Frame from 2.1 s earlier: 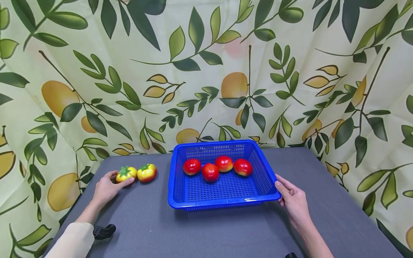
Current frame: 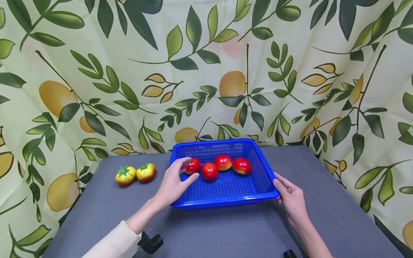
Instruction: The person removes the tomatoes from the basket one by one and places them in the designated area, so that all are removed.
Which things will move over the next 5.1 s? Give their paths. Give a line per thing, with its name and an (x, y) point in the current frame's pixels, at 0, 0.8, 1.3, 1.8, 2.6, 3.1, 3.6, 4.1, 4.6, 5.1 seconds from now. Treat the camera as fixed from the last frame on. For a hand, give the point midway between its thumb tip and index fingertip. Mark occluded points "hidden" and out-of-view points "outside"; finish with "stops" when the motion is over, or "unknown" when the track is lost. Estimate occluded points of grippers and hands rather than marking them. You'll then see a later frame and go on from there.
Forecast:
red and yellow tomato: (209, 171) (209, 171) (209, 171) (214, 177) (216, 183) (219, 186) (219, 189) (219, 190) stops
left hand: (197, 168) (209, 162) (212, 166) (215, 170) (218, 180) (220, 181) (221, 185) (221, 188) stops

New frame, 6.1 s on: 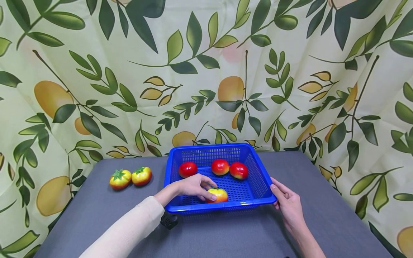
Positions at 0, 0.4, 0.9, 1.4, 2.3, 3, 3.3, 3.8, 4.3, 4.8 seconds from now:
red and yellow tomato: (217, 196) (217, 195) (217, 193) (216, 191) (196, 180) (187, 179) (181, 179) (162, 183) (120, 181) (98, 184)
left hand: (218, 195) (218, 194) (218, 193) (218, 190) (198, 180) (188, 180) (183, 179) (163, 183) (119, 182) (96, 185)

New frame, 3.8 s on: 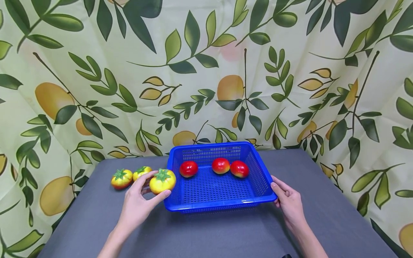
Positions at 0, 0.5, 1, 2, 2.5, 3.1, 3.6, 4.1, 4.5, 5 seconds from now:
red and yellow tomato: (163, 182) (120, 181) (99, 184) (94, 185) (97, 184) (100, 182) stops
left hand: (164, 182) (120, 182) (98, 185) (91, 187) (95, 185) (98, 184) (99, 182) (100, 183) (98, 183) (96, 182)

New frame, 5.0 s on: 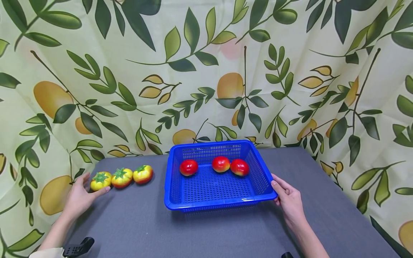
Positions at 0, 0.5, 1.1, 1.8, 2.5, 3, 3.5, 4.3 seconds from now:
red and yellow tomato: (239, 168) (239, 168) (239, 168) (239, 168) (239, 168) (240, 166) (240, 167) (248, 183)
left hand: (96, 181) (99, 173) (148, 164) (217, 156) (235, 159) (244, 163) (248, 163) (250, 178)

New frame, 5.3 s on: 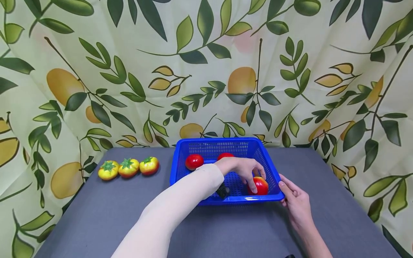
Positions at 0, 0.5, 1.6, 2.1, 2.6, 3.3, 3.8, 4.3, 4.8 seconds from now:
red and yellow tomato: (258, 186) (256, 181) (233, 177) (224, 176) (210, 175) (142, 186) (139, 191) (144, 187) (146, 187)
left hand: (264, 187) (262, 180) (236, 178) (226, 176) (209, 177) (141, 187) (138, 193) (145, 189) (145, 188)

